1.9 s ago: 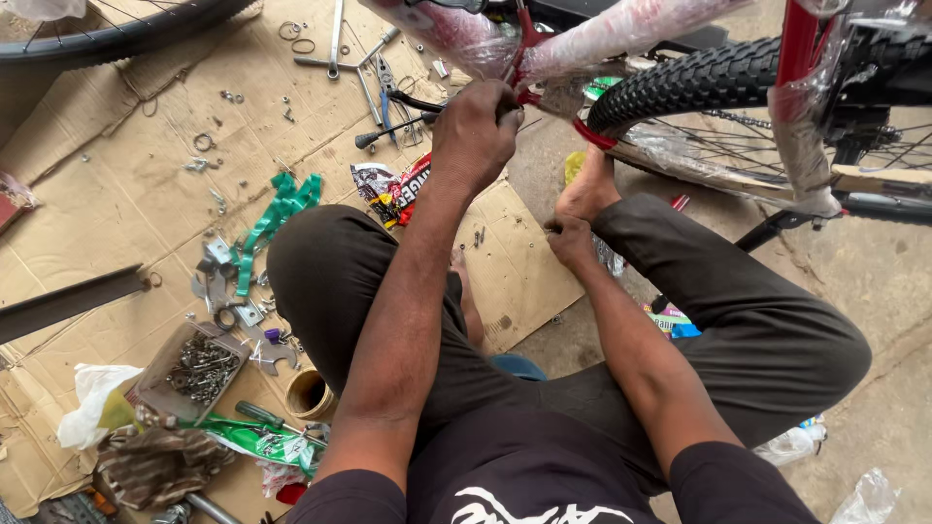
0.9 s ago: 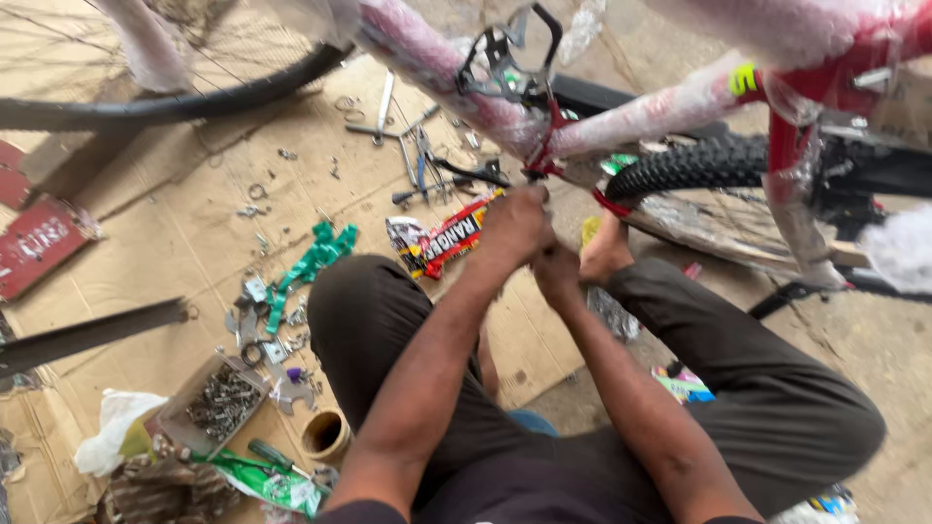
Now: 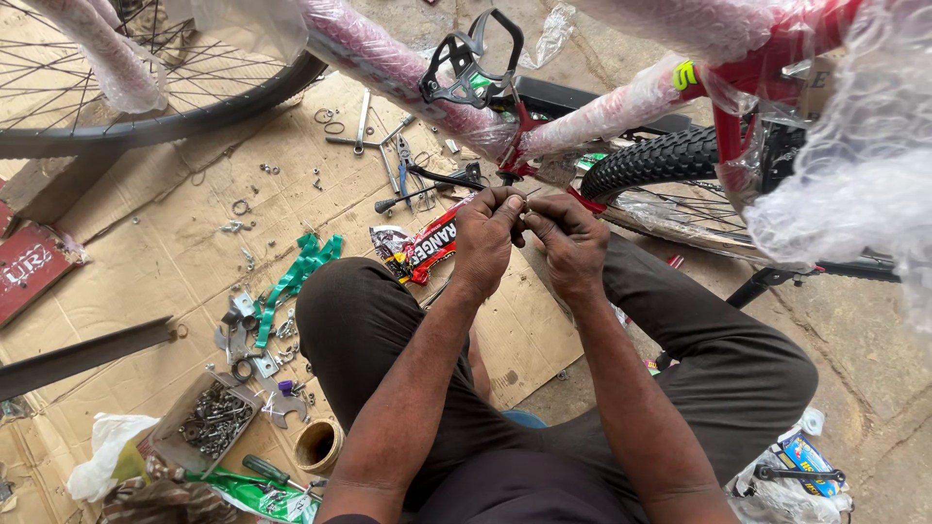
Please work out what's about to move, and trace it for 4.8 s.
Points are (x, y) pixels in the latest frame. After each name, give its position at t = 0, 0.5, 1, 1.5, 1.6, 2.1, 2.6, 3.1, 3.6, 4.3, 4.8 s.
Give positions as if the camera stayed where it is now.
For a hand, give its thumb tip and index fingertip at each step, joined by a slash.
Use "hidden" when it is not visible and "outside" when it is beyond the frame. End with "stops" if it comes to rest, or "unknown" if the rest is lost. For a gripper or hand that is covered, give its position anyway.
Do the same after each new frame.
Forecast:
black bottle cage: (472, 63) (472, 63) (472, 63) (472, 63) (472, 63) (472, 69) (472, 68) (473, 97) (471, 108) (462, 121) (463, 129)
red Y-shaped hex wrench: (521, 118) (521, 118) (521, 118) (521, 118) (521, 118) (521, 118) (521, 118) (493, 218) (507, 303) stops
small metal bolt: (521, 214) (523, 202) (523, 190) hidden hidden hidden hidden hidden hidden hidden (498, 209)
left hand: (516, 197)/(524, 199) (519, 194)/(526, 190) (518, 192)/(523, 183) (462, 122)/(462, 125) (465, 123)/(461, 130) (465, 116)/(469, 132) (458, 99)/(468, 120) (445, 123)/(454, 137) (438, 125)/(448, 121) (424, 124)/(433, 140) (491, 207)/(501, 213)
right hand: (527, 220)/(529, 208) (529, 210)/(533, 193) (524, 200)/(527, 189) (525, 186)/(523, 175) (512, 175)/(510, 172) (495, 149)/(495, 164) (492, 135)/(487, 149) (484, 232)/(489, 234) (504, 232)/(505, 224) (502, 166)/(510, 152) (500, 222)/(506, 205)

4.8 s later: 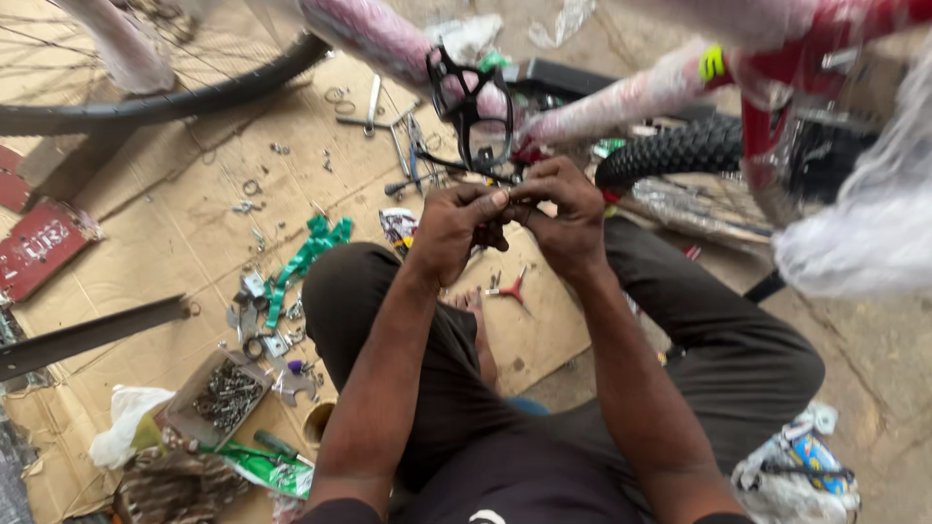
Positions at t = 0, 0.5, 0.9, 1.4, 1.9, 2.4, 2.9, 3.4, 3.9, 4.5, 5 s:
black bottle cage: (472, 111) (472, 111) (472, 111) (472, 111) (472, 111) (472, 111) (472, 111) (472, 111) (477, 105) (477, 85) (478, 84)
red Y-shaped hex wrench: (513, 291) (513, 291) (513, 291) (538, 290) (565, 233) (561, 234) (553, 239) (553, 227) (576, 196) (538, 139) (533, 127)
small metal bolt: (508, 196) (540, 229) (533, 215) (525, 200) (518, 186) (523, 191) (516, 193) (519, 181) (533, 149) (492, 107) hidden
left hand: (501, 195)/(511, 200) (530, 221)/(541, 232) (521, 182)/(532, 178) (503, 174)/(519, 177) (504, 176)/(518, 180) (515, 182)/(526, 185) (508, 184)/(519, 185) (509, 179)/(523, 177) (472, 149)/(459, 126) (483, 136)/(455, 107) (484, 139)/(452, 104)
right hand: (510, 210)/(517, 194) (544, 243)/(545, 226) (511, 266)/(524, 257) (519, 260)/(527, 254) (555, 231)/(567, 218) (555, 230)/(566, 220) (549, 232)/(547, 216) (547, 222)/(542, 202) (561, 196)/(563, 173) (515, 151)/(523, 130) (506, 143)/(514, 127)

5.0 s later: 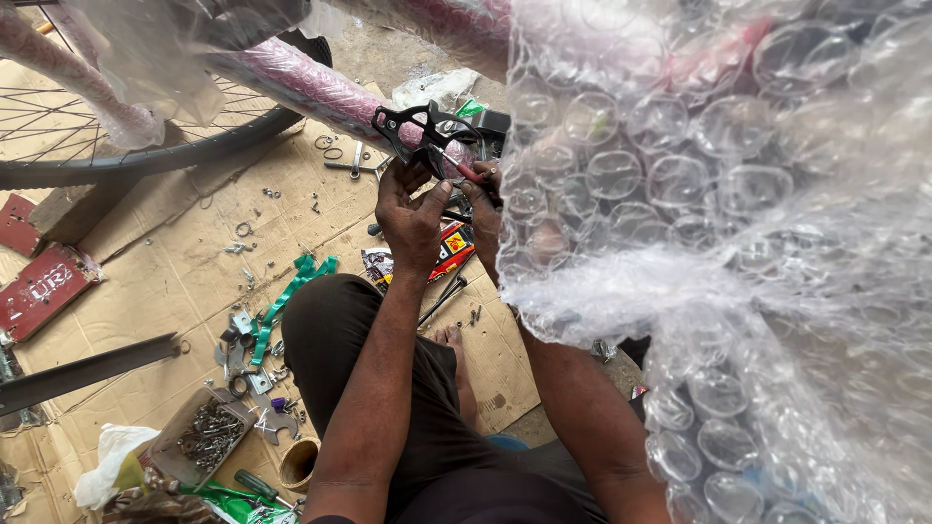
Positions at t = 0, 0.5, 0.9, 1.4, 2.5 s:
left hand: (446, 184)/(417, 153) (428, 189)/(405, 162) (433, 165)/(418, 132) (456, 154)/(427, 138) (462, 137)/(424, 144)
right hand: (468, 187)/(475, 172) (467, 168)/(461, 159) (448, 157)/(454, 145) (473, 164)/(465, 145) (458, 139)/(464, 163)

